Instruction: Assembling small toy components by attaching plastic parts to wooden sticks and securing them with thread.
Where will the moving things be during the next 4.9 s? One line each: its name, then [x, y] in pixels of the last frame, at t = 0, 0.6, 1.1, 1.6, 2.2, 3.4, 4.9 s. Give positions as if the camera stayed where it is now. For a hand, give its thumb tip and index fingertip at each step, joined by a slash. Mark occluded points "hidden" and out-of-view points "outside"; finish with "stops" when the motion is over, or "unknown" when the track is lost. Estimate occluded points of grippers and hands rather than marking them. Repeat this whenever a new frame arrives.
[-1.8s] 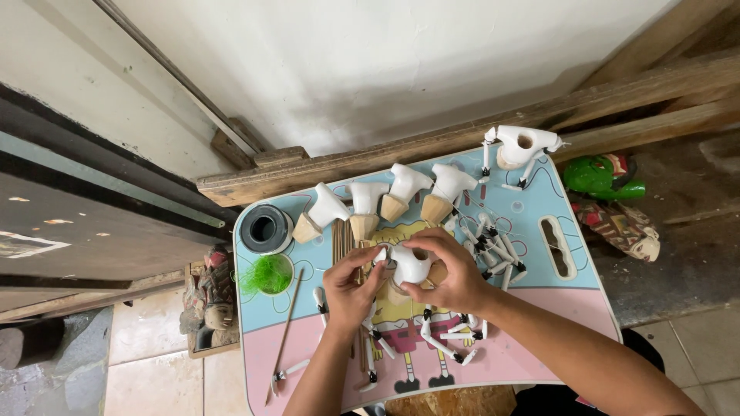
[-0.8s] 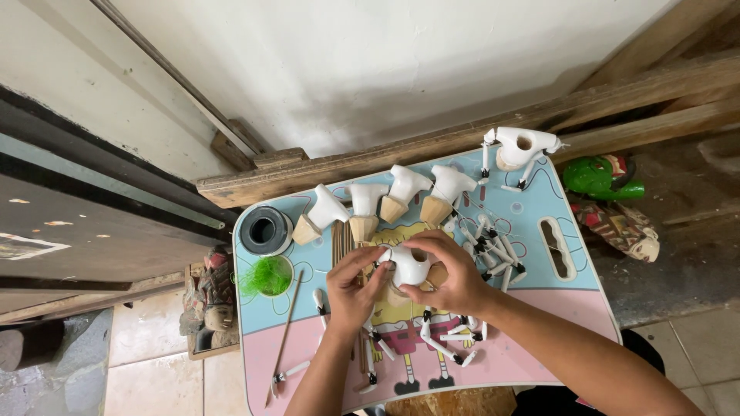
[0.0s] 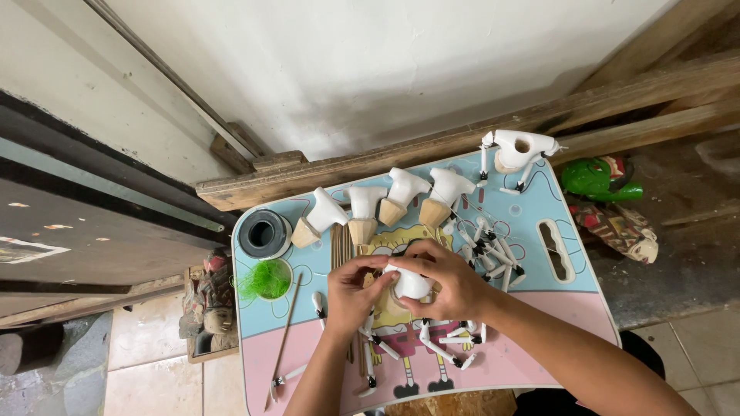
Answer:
left hand: [397, 277]/[387, 257] [389, 267]/[387, 256] [384, 265]/[385, 260] stops

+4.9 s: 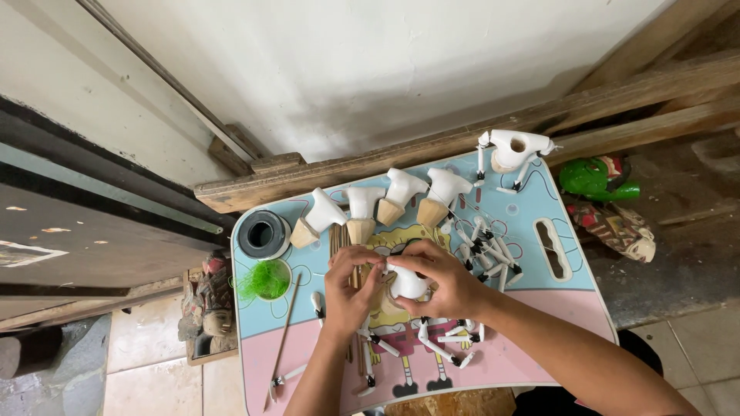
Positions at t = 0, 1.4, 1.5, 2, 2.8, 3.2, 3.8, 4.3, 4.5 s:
white wooden puppet torso: [407, 283] [408, 282] [408, 282] [407, 283] [406, 284] [407, 284] [407, 282] [410, 272] [410, 267]
length of white thread: [382, 265] [382, 265] [382, 265] [382, 266] [381, 265] [382, 264] [383, 263] [329, 277] [329, 276]
left hand: [382, 262]/[383, 259] [383, 263]/[384, 261] [383, 263]/[384, 260] [386, 264]/[385, 260] [385, 264]/[383, 261] [385, 264]/[384, 259] [383, 263]/[384, 259] [415, 312]/[388, 245] [424, 316]/[389, 244]
right hand: [397, 298]/[389, 260] [397, 297]/[389, 260] [398, 298]/[389, 261] [396, 299]/[387, 260] [396, 299]/[387, 260] [397, 300]/[387, 261] [397, 300]/[390, 258] [399, 295]/[398, 246] [400, 290]/[398, 241]

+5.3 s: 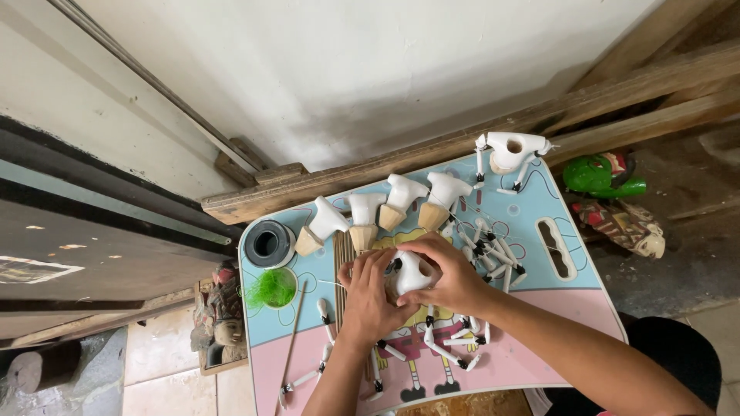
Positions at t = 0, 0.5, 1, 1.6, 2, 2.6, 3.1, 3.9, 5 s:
white wooden puppet torso: [413, 274] [410, 279] [410, 282] [408, 281] [398, 279] [402, 278] [401, 277] [400, 277] [393, 280]
length of white thread: [331, 283] [331, 282] [332, 281] [329, 280] [329, 280] [416, 270] [415, 267] [414, 265] [410, 275]
left hand: [415, 295]/[393, 252] [417, 295]/[392, 257] [414, 291]/[389, 264] [411, 288]/[399, 259] [414, 292]/[385, 259] [415, 281]/[397, 263] [411, 277]/[397, 262] [412, 278]/[395, 263] [411, 286]/[380, 266]
right hand: [400, 305]/[399, 247] [400, 307]/[397, 252] [398, 308]/[396, 254] [402, 313]/[400, 252] [414, 285]/[404, 251] [417, 283]/[411, 269] [413, 277]/[408, 266] [409, 277]/[403, 266] [412, 284]/[410, 275]

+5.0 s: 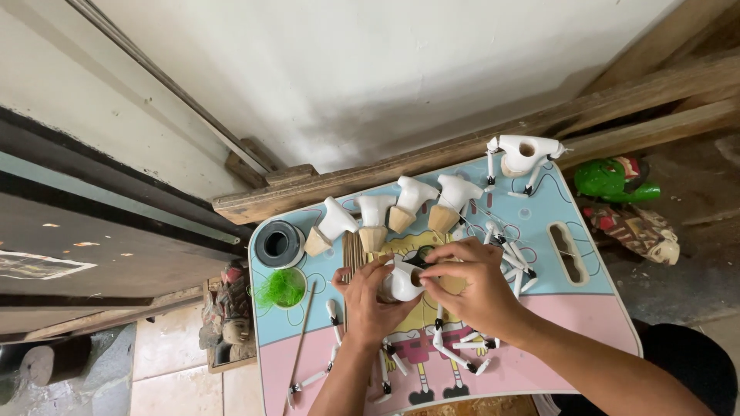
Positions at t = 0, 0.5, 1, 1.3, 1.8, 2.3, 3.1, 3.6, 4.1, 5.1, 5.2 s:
length of white thread: [421, 277] [423, 274] [422, 275] [423, 273] [464, 223] [466, 228] [474, 211] [459, 227] [457, 210] [395, 233] [394, 247]
right hand: [423, 286]/[421, 277] [419, 274]/[418, 276] [419, 279]/[418, 277] [421, 278]/[420, 273] [475, 227]/[476, 226] [491, 209]/[486, 200] [488, 205]/[489, 202] [463, 219]/[468, 226] [466, 189]/[462, 190] [425, 221]/[414, 215] [428, 225]/[415, 224]

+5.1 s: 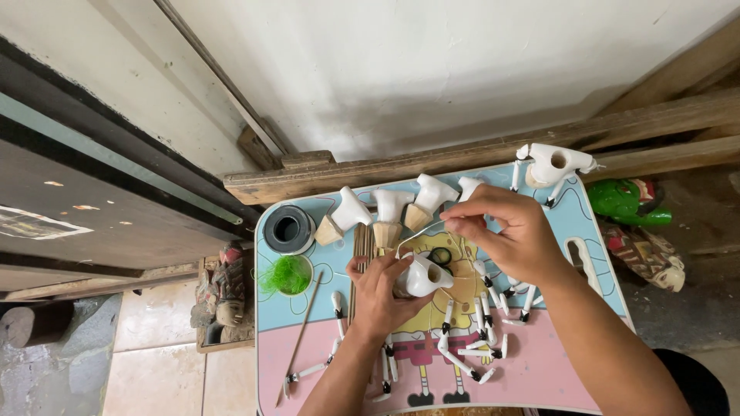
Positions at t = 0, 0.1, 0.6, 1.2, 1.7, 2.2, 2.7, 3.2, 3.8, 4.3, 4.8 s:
length of white thread: [421, 232] [419, 247] [462, 252] [478, 231] [460, 244] [440, 231] [433, 243] [427, 249] [425, 246] stops
right hand: [453, 223]/[444, 216] [456, 228]/[443, 225] [454, 244]/[437, 245] [483, 210]/[456, 189] [468, 229]/[447, 225] [466, 227]/[450, 222] [444, 246]/[433, 234] stops

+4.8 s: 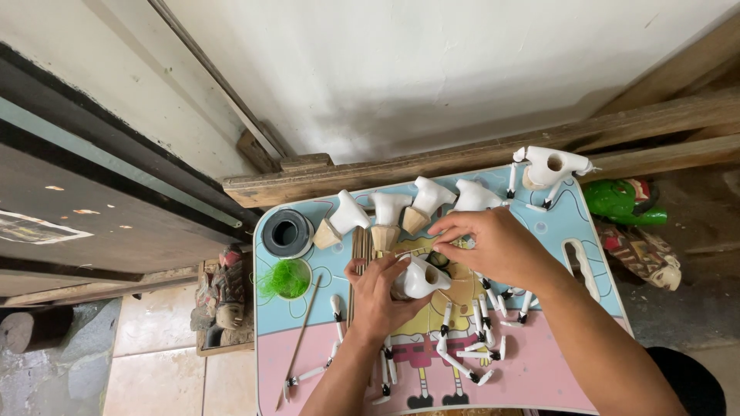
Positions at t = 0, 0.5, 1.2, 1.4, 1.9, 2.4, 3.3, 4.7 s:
length of white thread: [420, 248] [419, 250] [419, 252] [417, 253] [404, 255] [394, 260] [400, 258] [429, 253]
right hand: [444, 246]/[431, 236] [446, 252]/[434, 239] [444, 248]/[432, 239] [440, 252]/[431, 242] [421, 258]/[420, 248] [412, 251]/[393, 252] [403, 260]/[397, 260] [440, 250]/[430, 241]

